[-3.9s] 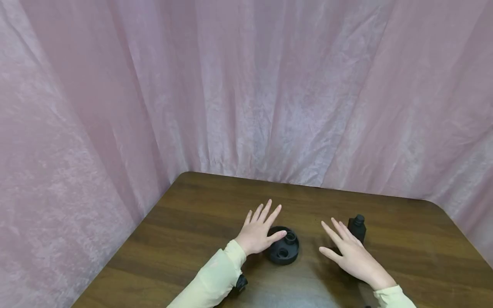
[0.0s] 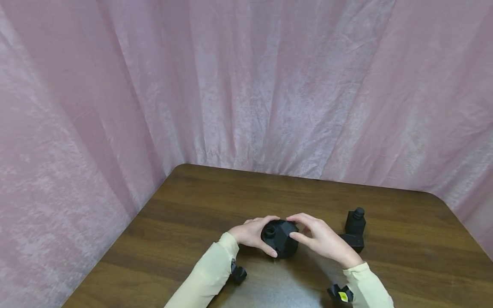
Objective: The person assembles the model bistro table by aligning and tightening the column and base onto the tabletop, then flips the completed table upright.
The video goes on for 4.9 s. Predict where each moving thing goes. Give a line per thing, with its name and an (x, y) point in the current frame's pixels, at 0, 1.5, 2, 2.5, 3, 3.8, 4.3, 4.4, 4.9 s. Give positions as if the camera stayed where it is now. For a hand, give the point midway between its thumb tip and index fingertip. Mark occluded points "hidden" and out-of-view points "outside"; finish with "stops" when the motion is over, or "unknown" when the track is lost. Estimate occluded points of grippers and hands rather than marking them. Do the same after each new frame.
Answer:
right hand: (285, 226) (283, 234) (278, 236) (275, 234) (281, 224) (283, 225) (289, 230) (290, 231) (292, 234)

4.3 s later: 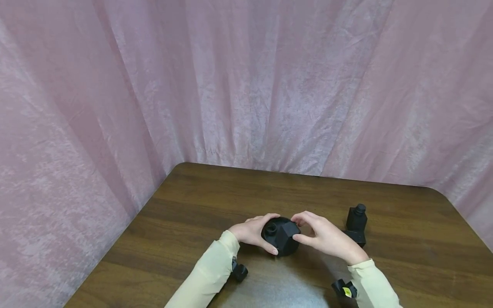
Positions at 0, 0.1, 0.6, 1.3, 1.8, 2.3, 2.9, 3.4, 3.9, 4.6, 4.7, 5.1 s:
round black tabletop with three sockets: (280, 236) (279, 236) (279, 236) (278, 236) (278, 236) (280, 237) (285, 236) (291, 239) (292, 228) stops
black square leg with threaded tip: (287, 237) (287, 237) (288, 238) (287, 240) (285, 240) (285, 245) (283, 239) (281, 236) (278, 220) stops
black square leg with threaded tip: (352, 238) (352, 238) (352, 238) (352, 238) (352, 238) (352, 238) (352, 238) (352, 238) (347, 238) (335, 250) (335, 250) (327, 254)
right hand: (289, 228) (290, 229) (292, 232) (286, 235) (283, 235) (281, 241) (277, 238) (290, 218) (335, 228) (340, 231) unknown

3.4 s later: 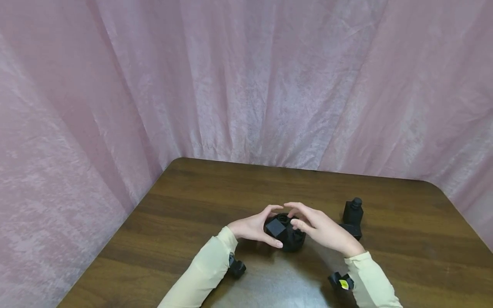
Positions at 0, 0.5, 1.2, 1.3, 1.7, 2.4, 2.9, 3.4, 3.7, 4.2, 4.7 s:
round black tabletop with three sockets: (287, 234) (288, 223) stops
black square leg with threaded tip: (277, 231) (275, 215) stops
black square leg with threaded tip: (348, 232) (343, 233) (331, 244) (331, 244) (323, 248) (310, 222) (305, 221) (299, 220) stops
left hand: (280, 224) (273, 211) stops
right hand: (286, 213) (331, 223) (336, 226) unknown

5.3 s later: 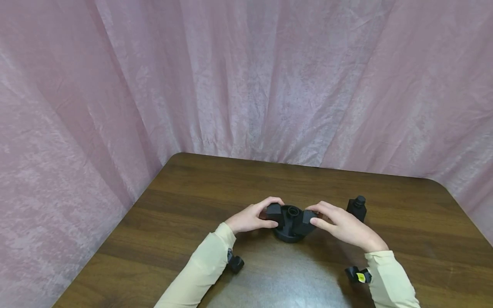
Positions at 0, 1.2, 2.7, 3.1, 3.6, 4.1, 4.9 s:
right hand: (305, 213) (297, 225) (300, 212) (302, 214) (303, 217) (308, 222) (302, 225)

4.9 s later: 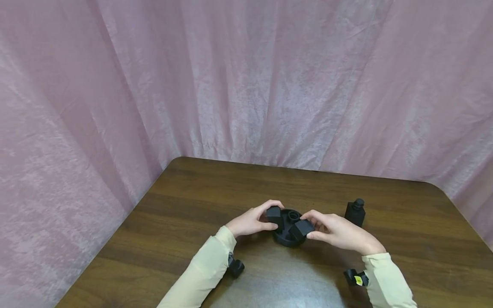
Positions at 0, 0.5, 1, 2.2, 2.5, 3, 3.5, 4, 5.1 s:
round black tabletop with three sockets: (290, 228) (289, 228) (289, 229) (289, 234) (289, 234) (288, 236) (290, 237) (286, 239) (287, 242)
black square leg with threaded tip: (300, 230) (301, 230) (300, 231) (294, 239) (294, 239) (293, 242) (291, 240) (283, 243) (281, 244)
black square leg with threaded tip: (355, 214) (355, 214) (355, 214) (354, 214) (349, 217) (335, 210) (315, 217) (308, 219) (302, 231)
left hand: (278, 216) (278, 216) (277, 216) (276, 218) (278, 216) (274, 209) (278, 208) stops
right hand: (301, 227) (301, 228) (301, 226) (351, 207) (346, 211) (327, 210) (308, 213) (303, 217) (299, 227)

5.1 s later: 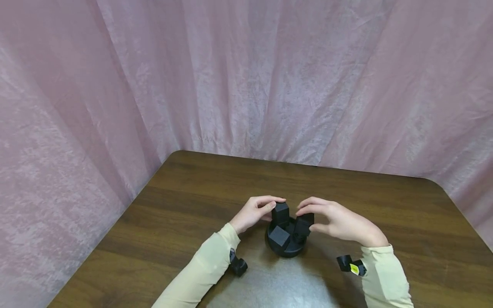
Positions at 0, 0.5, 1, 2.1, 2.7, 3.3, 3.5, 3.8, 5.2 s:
right hand: (299, 222) (300, 224) (301, 222) (300, 217) (306, 217) (310, 223) (305, 225) (301, 230) (292, 226)

